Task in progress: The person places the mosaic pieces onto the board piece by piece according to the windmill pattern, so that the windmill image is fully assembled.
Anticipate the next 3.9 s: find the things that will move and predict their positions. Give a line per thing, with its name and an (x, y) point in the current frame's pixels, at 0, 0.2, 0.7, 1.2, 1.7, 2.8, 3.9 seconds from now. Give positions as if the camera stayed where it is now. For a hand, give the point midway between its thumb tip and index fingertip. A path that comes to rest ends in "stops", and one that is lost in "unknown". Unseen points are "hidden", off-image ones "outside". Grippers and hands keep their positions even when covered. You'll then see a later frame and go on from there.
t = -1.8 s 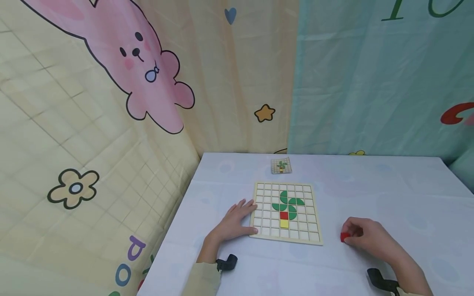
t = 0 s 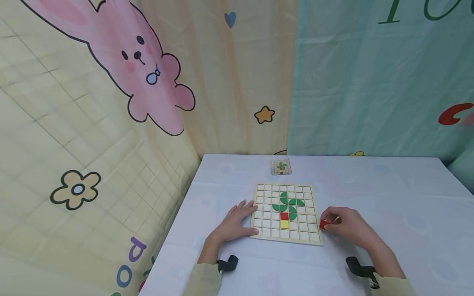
red square mosaic tile: (324, 224) (320, 223) (312, 222) (304, 223) (295, 225) (285, 233) (285, 233)
right hand: (323, 226) (319, 225) (311, 223) (302, 224) (293, 227) (283, 233) (292, 220)

